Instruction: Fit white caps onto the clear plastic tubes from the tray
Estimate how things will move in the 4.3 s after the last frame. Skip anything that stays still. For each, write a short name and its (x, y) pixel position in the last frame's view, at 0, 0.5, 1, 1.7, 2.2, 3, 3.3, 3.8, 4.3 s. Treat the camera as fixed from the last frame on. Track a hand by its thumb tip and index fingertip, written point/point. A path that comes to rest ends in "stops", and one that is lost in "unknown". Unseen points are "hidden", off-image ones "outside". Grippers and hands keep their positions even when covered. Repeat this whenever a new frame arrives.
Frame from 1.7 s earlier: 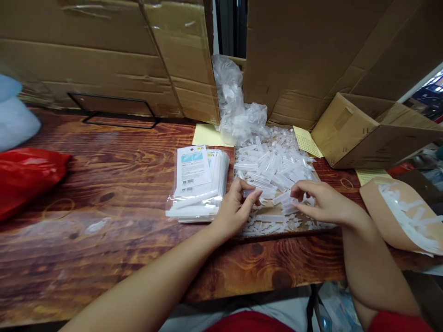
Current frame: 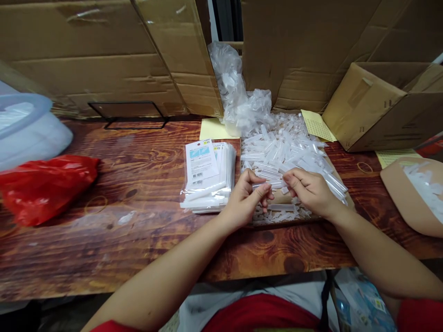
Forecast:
clear plastic tube: (262, 185) (277, 188) (320, 140) (317, 145) stops
bunch of clear plastic tubes: hidden hidden hidden hidden hidden (279, 173) (276, 192) (257, 182) (263, 185)
left hand: (271, 184)/(258, 186) (272, 195)/(261, 198) (260, 185)/(260, 173) (254, 188)/(257, 172) (256, 193)/(260, 176) (267, 189)/(254, 163) (266, 192)/(275, 176) (257, 185)/(255, 173) (271, 187)/(270, 170)
right hand: (281, 177)/(288, 189) (284, 181)/(285, 188) (321, 145)/(318, 138) (274, 185)/(269, 179) (272, 181)/(263, 172) (273, 177)/(269, 169) (262, 200)/(255, 195) (273, 196)/(271, 197) (273, 193)/(266, 196)

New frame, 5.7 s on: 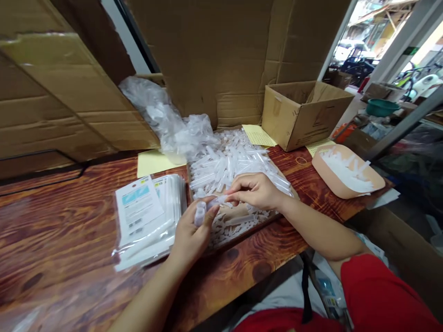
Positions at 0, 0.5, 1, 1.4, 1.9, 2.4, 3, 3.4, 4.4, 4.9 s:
bunch of clear plastic tubes: hidden (208, 215) (196, 209) (202, 209) (217, 206) (215, 210) (212, 207) stops
right hand: (223, 200)/(229, 201) (220, 202)/(227, 201) (227, 216)/(223, 223) (225, 215)/(218, 219) (222, 210)/(214, 211) (208, 215)/(219, 212) (205, 214)/(219, 209) (252, 202)/(257, 201) (254, 204)/(254, 204) (270, 213)/(265, 219)

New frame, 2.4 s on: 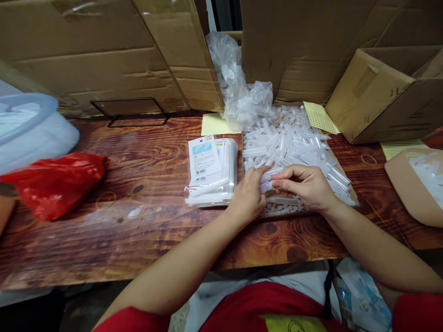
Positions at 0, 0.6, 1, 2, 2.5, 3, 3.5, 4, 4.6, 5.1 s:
left hand: (259, 190)/(269, 168) (258, 187)/(264, 162) (274, 178)/(261, 166) (270, 181)/(263, 174) (269, 180)/(262, 176) (269, 176)/(260, 176) (272, 178)/(263, 178) (273, 179)/(265, 179) (270, 185)/(265, 181) (276, 185)/(267, 184)
right hand: (272, 183)/(276, 184) (271, 181)/(277, 180) (308, 185)/(312, 186) (304, 189)/(303, 189) (317, 203)/(310, 207) (298, 204)/(298, 203) (295, 170)/(297, 166) (294, 174)/(294, 170) (287, 177)/(289, 176) (287, 175)/(288, 180)

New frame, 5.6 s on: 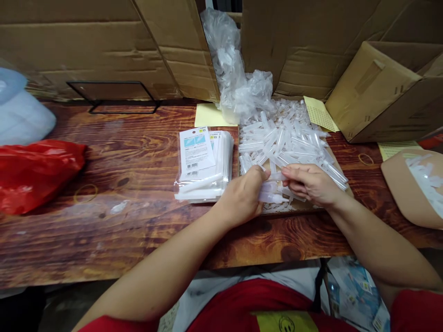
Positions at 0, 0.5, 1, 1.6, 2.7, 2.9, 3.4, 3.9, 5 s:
bunch of clear plastic tubes: (271, 193) (264, 180) (267, 181) (267, 175) (272, 183) (272, 181) (261, 182) (264, 200) hidden
left hand: (259, 192)/(269, 177) (257, 185)/(264, 162) (267, 188)/(263, 178) (262, 186)/(261, 175) (261, 179)/(263, 178) (260, 179)/(263, 177) (260, 157)/(261, 178) (272, 190)/(257, 200) (256, 159)/(251, 162)
right hand: (279, 169)/(286, 184) (300, 147)/(306, 160) (277, 124)/(272, 123) (277, 145)/(276, 134) (272, 185)/(278, 184) (272, 184)/(276, 182) (281, 187)/(273, 180) (274, 176)/(278, 192) (293, 202)/(286, 210)

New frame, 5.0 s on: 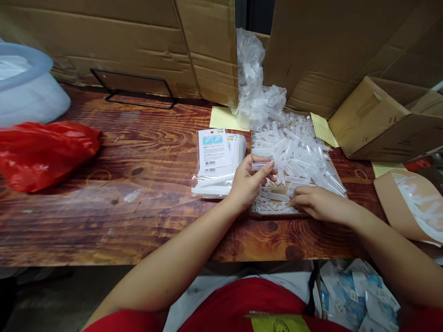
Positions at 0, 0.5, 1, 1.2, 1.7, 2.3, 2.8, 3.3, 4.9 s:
clear plastic tube: (262, 166) (272, 174) (282, 171) (281, 173) (279, 177) (273, 178) (265, 175) hidden (284, 180)
small white cap: hidden hidden hidden hidden hidden hidden (296, 162) (296, 173) (299, 177)
left hand: (278, 162)/(269, 165) (285, 172)/(270, 173) (285, 173)/(272, 176) (284, 174)/(271, 176) (280, 180)/(273, 180) (276, 179)/(268, 180) (273, 173)/(266, 176) unknown
right hand: (299, 205)/(292, 212) (309, 158)/(310, 154) (295, 165)/(294, 165) (291, 168)/(291, 169) (262, 128)/(264, 136) (258, 140)/(260, 138) (297, 170)/(299, 164) (298, 177)/(298, 173) (297, 178)/(294, 183)

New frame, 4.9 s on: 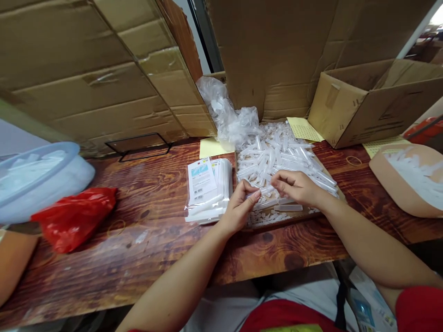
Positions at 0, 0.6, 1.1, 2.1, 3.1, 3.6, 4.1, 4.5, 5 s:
clear plastic tube: (260, 191) (262, 187) (302, 148) hidden hidden hidden hidden hidden hidden
clear plastic tube: hidden hidden hidden hidden (244, 182) (257, 185) (260, 186) (255, 187) (251, 186)
left hand: (259, 191)/(251, 195) (257, 189)/(250, 193) (251, 193)/(258, 185) (258, 199)/(262, 194) (254, 181)/(250, 180) (257, 184)/(251, 185) (255, 185)/(249, 188) (253, 184)/(245, 188) (255, 183)/(246, 186)
right hand: (268, 186)/(272, 191) (263, 189)/(268, 188) (294, 151)/(298, 151) (275, 209)/(268, 211) (272, 184)/(278, 178) (272, 183)/(281, 179) (271, 187)/(275, 184) (270, 186)/(273, 187) (268, 181)/(271, 180)

